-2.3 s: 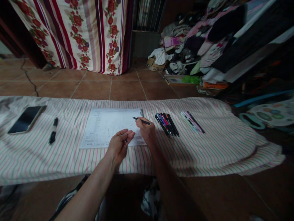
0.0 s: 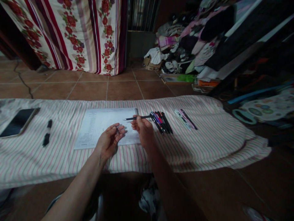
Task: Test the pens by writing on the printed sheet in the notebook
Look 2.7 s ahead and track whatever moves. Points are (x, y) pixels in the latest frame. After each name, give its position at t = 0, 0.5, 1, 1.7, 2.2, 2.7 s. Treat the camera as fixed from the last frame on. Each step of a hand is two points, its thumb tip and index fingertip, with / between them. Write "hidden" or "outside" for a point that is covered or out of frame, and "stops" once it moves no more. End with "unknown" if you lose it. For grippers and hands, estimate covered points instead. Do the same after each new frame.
slim black pen: (137, 118) (139, 117) (137, 118) (134, 118) (132, 118) (131, 120)
left hand: (117, 129)/(119, 125) (117, 129)/(118, 124) (115, 130)/(115, 124) (111, 127)/(111, 127) (110, 127)/(108, 127) (111, 127)/(111, 127)
right hand: (137, 116)/(134, 117) (138, 114)/(135, 118) (138, 113)/(134, 119) (134, 113)/(131, 119) (132, 114)/(129, 121) (131, 117)/(127, 122)

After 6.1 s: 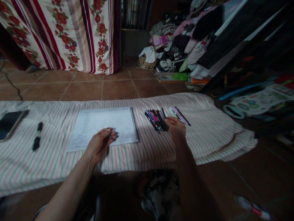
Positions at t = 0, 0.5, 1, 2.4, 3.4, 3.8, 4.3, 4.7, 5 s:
slim black pen: (165, 118) (164, 117) (160, 116) (106, 132) (101, 132) stops
left hand: (110, 131)/(112, 130) (110, 131)/(112, 130) (109, 131)/(111, 129) (97, 126)/(98, 122) (98, 123)/(98, 123) (97, 122)/(99, 122) (99, 123)/(99, 124) (98, 123)/(99, 123) (101, 123)/(101, 124)
right hand: (166, 120)/(166, 118) (163, 119)/(164, 118) (160, 118)/(161, 116) (119, 135)/(115, 133) (110, 138)/(106, 139) (112, 135)/(107, 135) (110, 137)/(105, 139) (106, 137)/(104, 136) (109, 135)/(110, 141)

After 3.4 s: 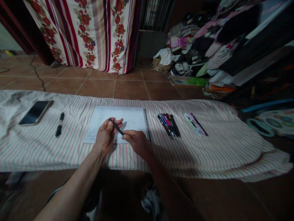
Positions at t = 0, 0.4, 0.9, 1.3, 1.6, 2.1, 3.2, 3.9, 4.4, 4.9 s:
slim black pen: (118, 129) (120, 128) (118, 129) (118, 128) (120, 129) (129, 125) (181, 124) (178, 125) stops
left hand: (114, 121)/(114, 120) (113, 119)/(115, 120) (116, 120)/(115, 122) (114, 120)/(115, 120) (118, 120)/(117, 122) (114, 119)/(118, 119) (118, 128)/(121, 125) stops
right hand: (124, 136)/(119, 137) (125, 134)/(120, 133) (124, 135)/(119, 136) (121, 135)/(118, 134) (123, 133)/(123, 139) (130, 125)/(125, 127) (182, 128)/(182, 127) (184, 129)/(180, 125) (188, 131)/(186, 128) (182, 123)/(178, 120)

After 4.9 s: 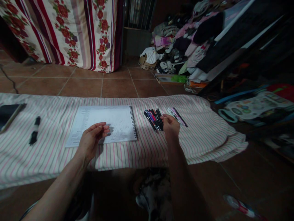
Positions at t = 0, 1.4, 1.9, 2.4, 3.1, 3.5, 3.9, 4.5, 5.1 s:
black and clear click pen: (35, 131) (33, 129) (57, 123) (80, 119) (114, 118) (104, 119) (100, 118) (96, 118) (99, 120)
left hand: (103, 128)/(105, 124) (40, 132)/(34, 132) unknown
right hand: (165, 117)/(162, 115) (115, 124)/(111, 123) (115, 123)/(111, 123) (111, 122)/(107, 122) (118, 115)/(115, 118) (112, 117)/(110, 118) (119, 116)/(116, 122) (117, 117)/(115, 123) (117, 116)/(118, 126)

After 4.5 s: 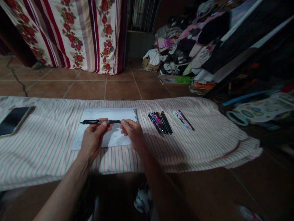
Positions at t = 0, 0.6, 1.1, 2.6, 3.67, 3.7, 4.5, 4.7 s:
black and clear click pen: (102, 122) (104, 123) (104, 124) (102, 124) (108, 124) (108, 124) (110, 134) (110, 134)
left hand: (109, 123)/(107, 120) (111, 124)/(109, 122) (111, 124)/(109, 124) (110, 123)/(108, 125) (112, 125)/(111, 122) (111, 125)/(110, 121) (114, 135)/(115, 129) (114, 135)/(114, 130)
right hand: (122, 121)/(120, 126) (122, 119)/(122, 130) (123, 120)/(122, 131) (121, 126)/(118, 126) (124, 123)/(122, 121) (125, 122)/(123, 121) (118, 128)/(116, 129) (118, 127)/(119, 132)

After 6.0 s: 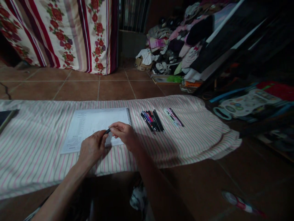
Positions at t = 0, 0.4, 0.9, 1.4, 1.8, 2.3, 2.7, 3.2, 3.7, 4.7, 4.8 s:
small pen tip cone: hidden hidden hidden hidden hidden (113, 130) (113, 128) (113, 126) (113, 126) (120, 123) (120, 123)
right hand: (111, 129)/(110, 129) (111, 128)/(114, 132) (111, 128)/(112, 128) (111, 130)/(110, 128) (112, 130)/(113, 131) (114, 127)/(112, 126) (114, 125)/(112, 125) (115, 123)/(113, 124) (115, 124)/(114, 123) (123, 123)/(121, 120) (122, 122)/(120, 120)

